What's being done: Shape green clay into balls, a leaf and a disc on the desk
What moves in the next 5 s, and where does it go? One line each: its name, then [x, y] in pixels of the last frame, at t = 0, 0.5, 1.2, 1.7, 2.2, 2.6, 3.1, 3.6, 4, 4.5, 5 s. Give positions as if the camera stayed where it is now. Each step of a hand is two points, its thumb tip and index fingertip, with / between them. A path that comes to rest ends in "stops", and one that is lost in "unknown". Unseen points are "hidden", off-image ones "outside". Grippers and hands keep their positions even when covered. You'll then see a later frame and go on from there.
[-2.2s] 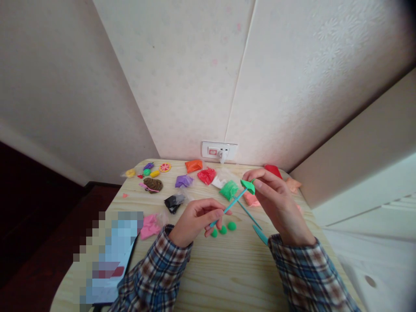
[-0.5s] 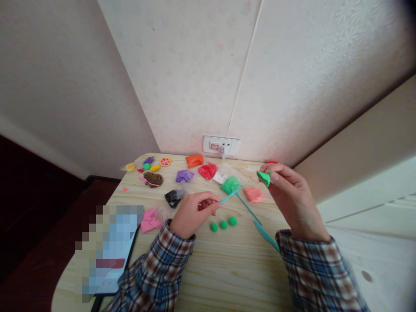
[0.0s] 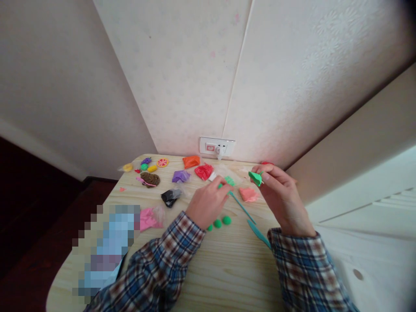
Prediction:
green clay leaf: [256, 179] [259, 178] [255, 178] [250, 179] [246, 180] [244, 181] [245, 180] [242, 182] [245, 186] stops
light blue sculpting tool: [220, 186] hidden hidden hidden [202, 200] stops
light blue pointed sculpting tool: [242, 207] [238, 202] [230, 192] [219, 191] [221, 191] [224, 195] [227, 197] [226, 199] [230, 204] [230, 206] [232, 208]
right hand: [261, 174]/[258, 175] [264, 174]/[261, 175] [258, 173]/[255, 175] [253, 175]/[252, 175] [251, 176]/[247, 176] [248, 176]/[244, 178] [248, 177]/[245, 177] [251, 177]/[243, 173] [251, 179]/[244, 178] [253, 183]/[248, 184] [256, 183]/[247, 184]

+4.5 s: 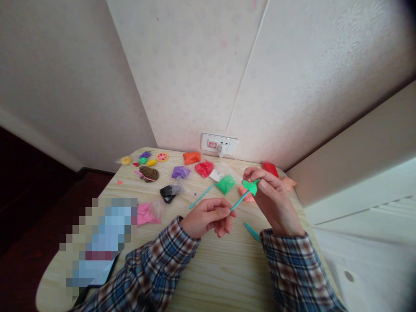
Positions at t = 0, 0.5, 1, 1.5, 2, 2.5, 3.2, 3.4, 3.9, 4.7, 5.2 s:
green clay leaf: [250, 186] [251, 187] [230, 199] [215, 207] [214, 206] [216, 199] [226, 181] [226, 184] [222, 185] [209, 196] [209, 197]
light blue pointed sculpting tool: [236, 205] [237, 206] [231, 200] [225, 199] hidden hidden [237, 201] [237, 202] [235, 206] [224, 208] [216, 203]
small green clay ball: [216, 223] [216, 223] [216, 223] [216, 223] [217, 251] [218, 287] [210, 201] [210, 202] stops
left hand: [235, 211]/[233, 218] [235, 213]/[233, 220] [236, 213]/[234, 224] [206, 180]/[207, 184] outside/[249, 308] [226, 311]/[222, 289] [208, 204]/[216, 202] [209, 205]/[215, 201] [208, 197]/[210, 188] [207, 194]/[203, 195] [206, 195]/[206, 193]
right hand: [257, 181]/[251, 183] [260, 182]/[251, 182] [256, 185]/[252, 188] [231, 193]/[227, 193] [222, 204]/[219, 204] [224, 198]/[222, 199] [230, 187]/[229, 189] [231, 187]/[229, 189] [224, 192]/[226, 197] [214, 201]/[216, 206] [214, 201]/[215, 207]

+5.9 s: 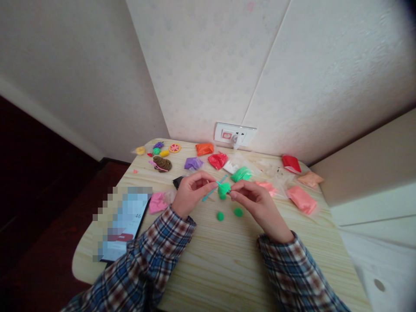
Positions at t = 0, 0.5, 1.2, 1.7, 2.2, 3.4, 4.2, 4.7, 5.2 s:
right hand: [229, 193]/[229, 196] [229, 191]/[228, 194] [227, 193]/[226, 193] [230, 191]/[227, 192] [230, 192]/[227, 192] [230, 190]/[234, 207] [226, 194]/[227, 197] [227, 193]/[227, 204] [227, 193]/[225, 207]

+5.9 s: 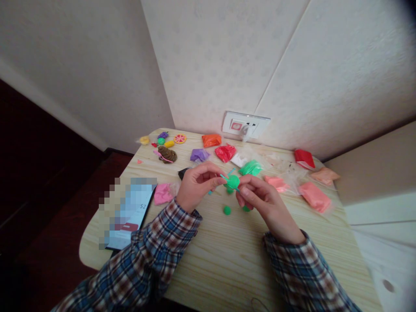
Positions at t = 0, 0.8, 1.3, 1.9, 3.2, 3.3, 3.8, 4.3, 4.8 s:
light blue pointed sculpting tool: [239, 192] [246, 188] hidden hidden [242, 187] [242, 187] [246, 183] [250, 178] [281, 193]
left hand: [232, 182]/[226, 180] [231, 187]/[233, 177] [232, 189]/[232, 178] [231, 189]/[233, 177] [227, 185]/[230, 173] [227, 184]/[230, 173] [228, 183]/[230, 173] [229, 186]/[231, 175] [231, 192]/[232, 176]
right hand: [238, 188]/[234, 193] [239, 187]/[236, 190] [237, 188]/[236, 190] [239, 190]/[237, 191] [240, 187]/[239, 190] [240, 187]/[239, 190] [248, 184]/[247, 185] [253, 181]/[252, 179] [262, 183]/[258, 180]

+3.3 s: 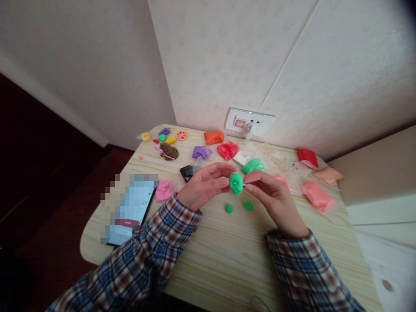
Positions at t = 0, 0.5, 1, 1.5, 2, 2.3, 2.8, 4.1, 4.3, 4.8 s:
green clay leaf: [236, 183] [236, 183] [238, 185] [234, 186] [232, 186] [231, 185] [232, 184] [235, 185] [231, 187] [232, 192]
light blue pointed sculpting tool: [245, 185] [250, 181] [254, 176] [287, 192] [270, 179] [269, 179] [274, 183] [279, 185] [273, 188] [274, 188]
left hand: [232, 182]/[234, 171] [233, 181]/[234, 171] [233, 184]/[235, 173] [234, 190]/[235, 174] [233, 189]/[235, 173] [233, 187]/[233, 172] [232, 183]/[232, 171] [229, 171]/[234, 174] [229, 170]/[234, 174] [236, 185]/[234, 177]
right hand: [243, 186]/[243, 188] [251, 182]/[250, 184] [257, 179]/[256, 177] [267, 181]/[263, 178] [267, 174]/[258, 187] [262, 176]/[255, 187] [265, 181]/[255, 189] [267, 183]/[258, 193] [257, 187]/[250, 196] [260, 185]/[251, 197]

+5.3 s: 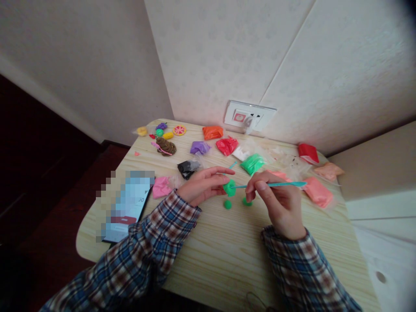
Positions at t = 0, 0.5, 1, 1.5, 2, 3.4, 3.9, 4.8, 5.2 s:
green clay leaf: [230, 188] [233, 183] [237, 185] [238, 183] [238, 185] [236, 180] [232, 180] [238, 186] [239, 192]
light blue pointed sculpting tool: [272, 185] [267, 173] [263, 174] [259, 173] [267, 174] [275, 171] [256, 188] stops
left hand: [234, 180]/[234, 174] [230, 178]/[233, 171] [235, 180]/[236, 173] [239, 183]/[238, 175] [240, 182]/[238, 181] [235, 184]/[235, 174] [232, 180]/[232, 173] [237, 182]/[239, 178] [239, 180]/[243, 185]
right hand: [254, 182]/[247, 195] [252, 182]/[240, 178] [241, 185]/[237, 182] [241, 180]/[238, 177] [243, 184]/[240, 179] [260, 183]/[246, 165] [265, 180]/[249, 177] [246, 189]/[241, 186] [249, 190]/[246, 192]

